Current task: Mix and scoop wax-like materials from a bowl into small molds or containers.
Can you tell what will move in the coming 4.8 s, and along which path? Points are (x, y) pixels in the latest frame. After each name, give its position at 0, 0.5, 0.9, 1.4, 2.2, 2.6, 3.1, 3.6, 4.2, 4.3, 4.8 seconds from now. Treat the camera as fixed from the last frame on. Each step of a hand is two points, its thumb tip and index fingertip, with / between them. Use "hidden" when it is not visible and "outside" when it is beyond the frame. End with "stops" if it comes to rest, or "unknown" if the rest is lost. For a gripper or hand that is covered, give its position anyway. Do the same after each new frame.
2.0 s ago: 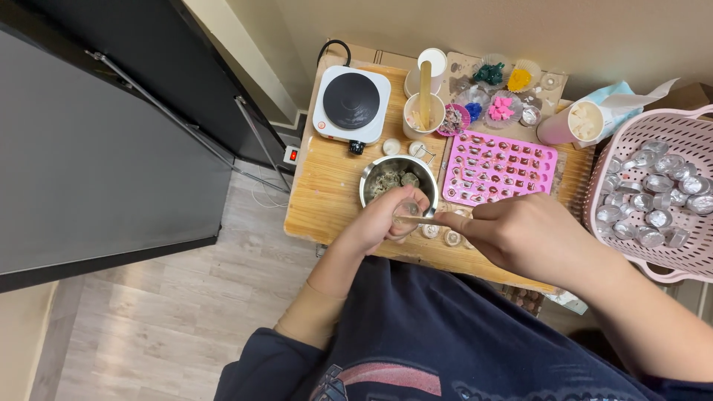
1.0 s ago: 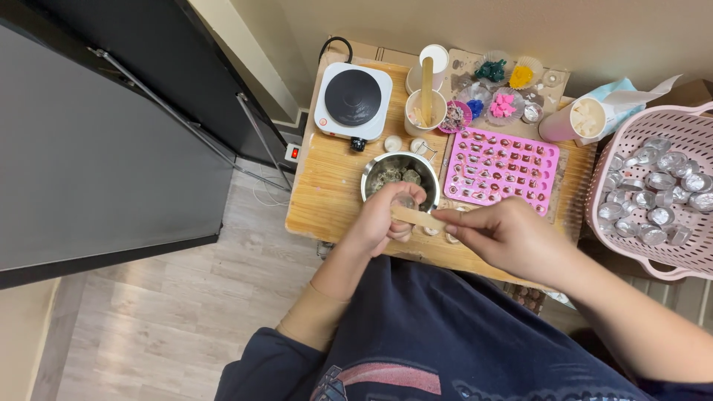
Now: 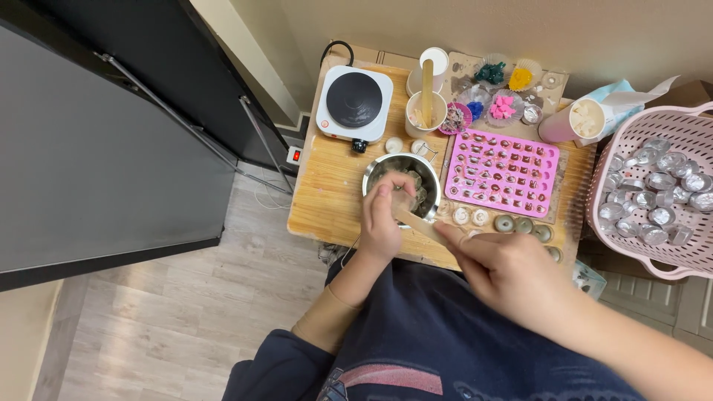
wooden craft stick: (421, 225) (418, 223) (416, 223) (428, 221) (413, 190) (416, 197) (399, 204) (391, 208) (408, 210) stops
small clear tealight cup: (400, 200) (399, 197) (394, 199) (384, 193) (346, 190) (359, 199) (368, 205) stops
left hand: (383, 185)/(409, 194) (376, 182)/(405, 187) (372, 186)/(401, 187) (361, 171)/(392, 179) (327, 185)/(345, 174) (358, 212)/(359, 179) (375, 221)/(368, 193) (371, 216)/(359, 187) stops
right hand: (457, 256)/(435, 230) (449, 244)/(432, 226) (450, 241)/(427, 229) (453, 236)/(431, 224) (440, 217)/(428, 196) (439, 223)/(428, 202) (424, 224)/(412, 207) (422, 232)/(404, 211) (444, 234)/(422, 213) (444, 233)/(423, 214) (438, 232)/(426, 215)

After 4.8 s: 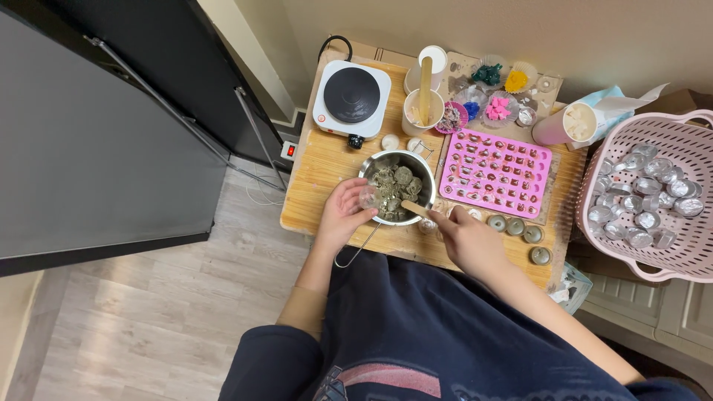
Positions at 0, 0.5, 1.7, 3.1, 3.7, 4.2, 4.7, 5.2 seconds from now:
wooden craft stick: (416, 208) (455, 193) (536, 223) (509, 209) (440, 201) (419, 206) (414, 204) (412, 204)
small clear tealight cup: (371, 197) (404, 210) hidden hidden hidden hidden hidden hidden
small clear tealight cup: (497, 223) (497, 223) (497, 223) (482, 216) (409, 198) (398, 195) stops
left hand: (376, 212)/(365, 181) (410, 225)/(413, 192) (488, 234)/(500, 206) (490, 234)/(497, 207) (433, 216)/(425, 189) (409, 206)/(409, 187) (402, 200)/(405, 189) (400, 206)/(407, 194)
right hand: (440, 229)/(429, 212) (476, 214)/(470, 222) (544, 250)/(532, 248) (515, 220)/(505, 225) (463, 216)/(463, 217) (448, 226)/(437, 206) (433, 219)/(423, 206) (432, 217)/(423, 206)

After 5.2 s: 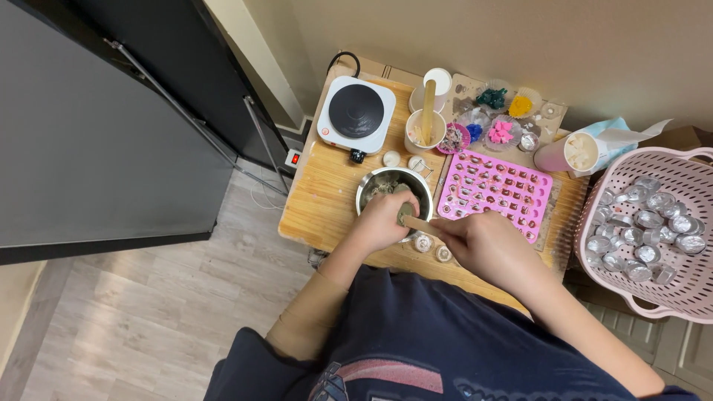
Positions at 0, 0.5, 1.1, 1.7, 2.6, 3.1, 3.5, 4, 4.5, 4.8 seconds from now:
wooden craft stick: (420, 224) (416, 222) (409, 225) (407, 239) (407, 226) (406, 231) (409, 224) (404, 221) (412, 214) (412, 214)
small clear tealight cup: (405, 213) (405, 214) (393, 214) (397, 228) (388, 215) (388, 224) (393, 215) (386, 211) (383, 208) (389, 209)
left hand: (408, 224)/(415, 212) (413, 224)/(416, 214) (401, 224)/(402, 210) (389, 235)/(402, 230) (391, 229)/(398, 217) (387, 246)/(397, 232) (393, 237)/(404, 222) (392, 231)/(387, 202) (382, 222)/(382, 199) (406, 231)/(395, 199)
right hand: (440, 239)/(431, 227) (437, 236)/(422, 222) (442, 244)/(419, 224) (430, 253)/(416, 240) (428, 232)/(416, 224) (427, 238)/(413, 228) (427, 231)/(415, 222) (422, 229)/(410, 221) (431, 224)/(421, 215) (429, 226)/(419, 215)

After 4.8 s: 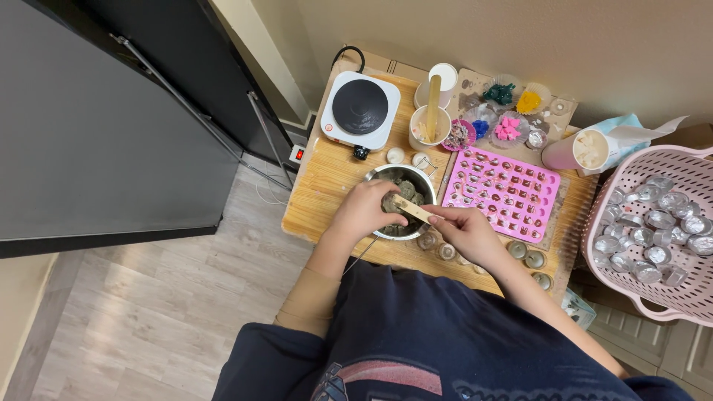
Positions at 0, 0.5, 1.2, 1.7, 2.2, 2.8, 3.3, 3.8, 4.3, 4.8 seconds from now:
wooden craft stick: (413, 208) (412, 207) (413, 203) (422, 207) (424, 200) (415, 210) (435, 200) (429, 199) (420, 200) (414, 204)
left hand: (407, 225)/(397, 193) (404, 219)/(393, 192) (395, 213)/(386, 186) (394, 211)/(388, 184) (396, 214)/(389, 186) (399, 211)/(395, 186) (393, 189)/(404, 176) (385, 172)/(405, 187) (404, 179)/(412, 196) (400, 184)/(402, 201)
right hand: (431, 220)/(421, 209) (432, 220)/(425, 210) (439, 219)/(428, 204) (447, 229)/(445, 217) (445, 224)/(443, 227) (436, 232)/(440, 238) (454, 215)/(457, 230) (454, 218)/(453, 206) (448, 218)/(440, 203) (439, 212)/(434, 208)

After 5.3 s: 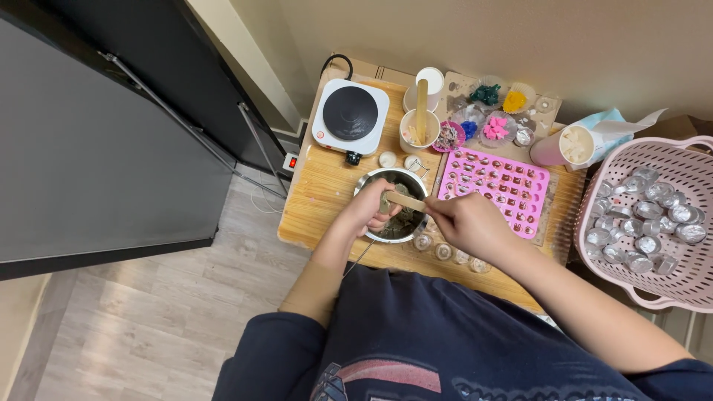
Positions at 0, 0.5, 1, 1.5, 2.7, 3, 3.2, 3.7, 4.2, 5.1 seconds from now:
wooden craft stick: (407, 202) (401, 203) (411, 202) (412, 205) (404, 209) (404, 208) (399, 204) (412, 187) (406, 193) (422, 190)
small clear tealight cup: (388, 203) (384, 204) (384, 201) (362, 195) (388, 208) (390, 205) (386, 195) (389, 193) (392, 195) (381, 189)
left hand: (389, 184)/(387, 210) (392, 187)/(387, 214) (387, 177)/(380, 203) (358, 171)/(373, 190) (395, 189)/(397, 209) (390, 185)/(396, 205) (382, 176)/(394, 198) (386, 173)/(392, 192) (385, 172)/(396, 190) (370, 178)/(387, 175)
right hand: (429, 214)/(425, 206) (421, 216)/(417, 207) (428, 207)/(419, 206) (435, 216)/(431, 206) (435, 212)/(438, 209) (428, 210)/(425, 210) (423, 208)/(422, 212) (441, 201)/(441, 192) (444, 207)/(432, 193) (450, 200)/(465, 216)

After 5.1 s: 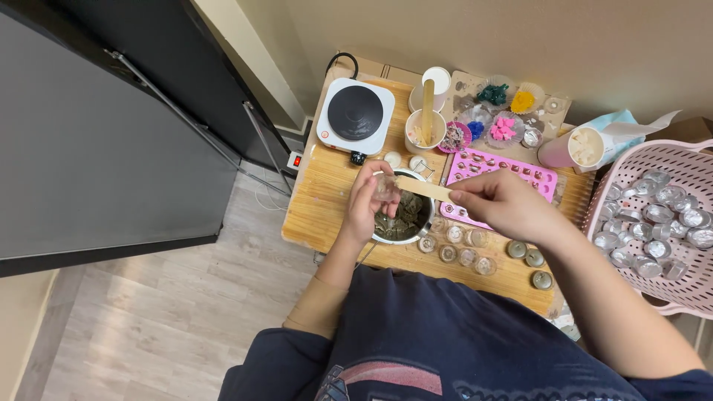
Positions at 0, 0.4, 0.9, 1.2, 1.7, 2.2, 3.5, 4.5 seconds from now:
wooden craft stick: (424, 188) (419, 196) (412, 195) (409, 195) (422, 192) (412, 207) (417, 214) (424, 197)
small clear tealight cup: (383, 187) (390, 183) (393, 189) (394, 190) (387, 194) (393, 208) (397, 218) (356, 205)
left hand: (372, 176)/(390, 173) (389, 183)/(393, 169) (388, 188)/(394, 173) (377, 183)/(401, 175) (366, 172)/(399, 183) (385, 171)/(402, 211) (405, 189)/(407, 212) (355, 181)/(368, 208)
right hand: (453, 198)/(468, 215) (443, 209)/(430, 208) (439, 210)/(423, 205) (435, 211)/(420, 200) (455, 207)/(442, 192) (456, 219)/(433, 200) (456, 220)/(429, 212) (449, 210)/(441, 201)

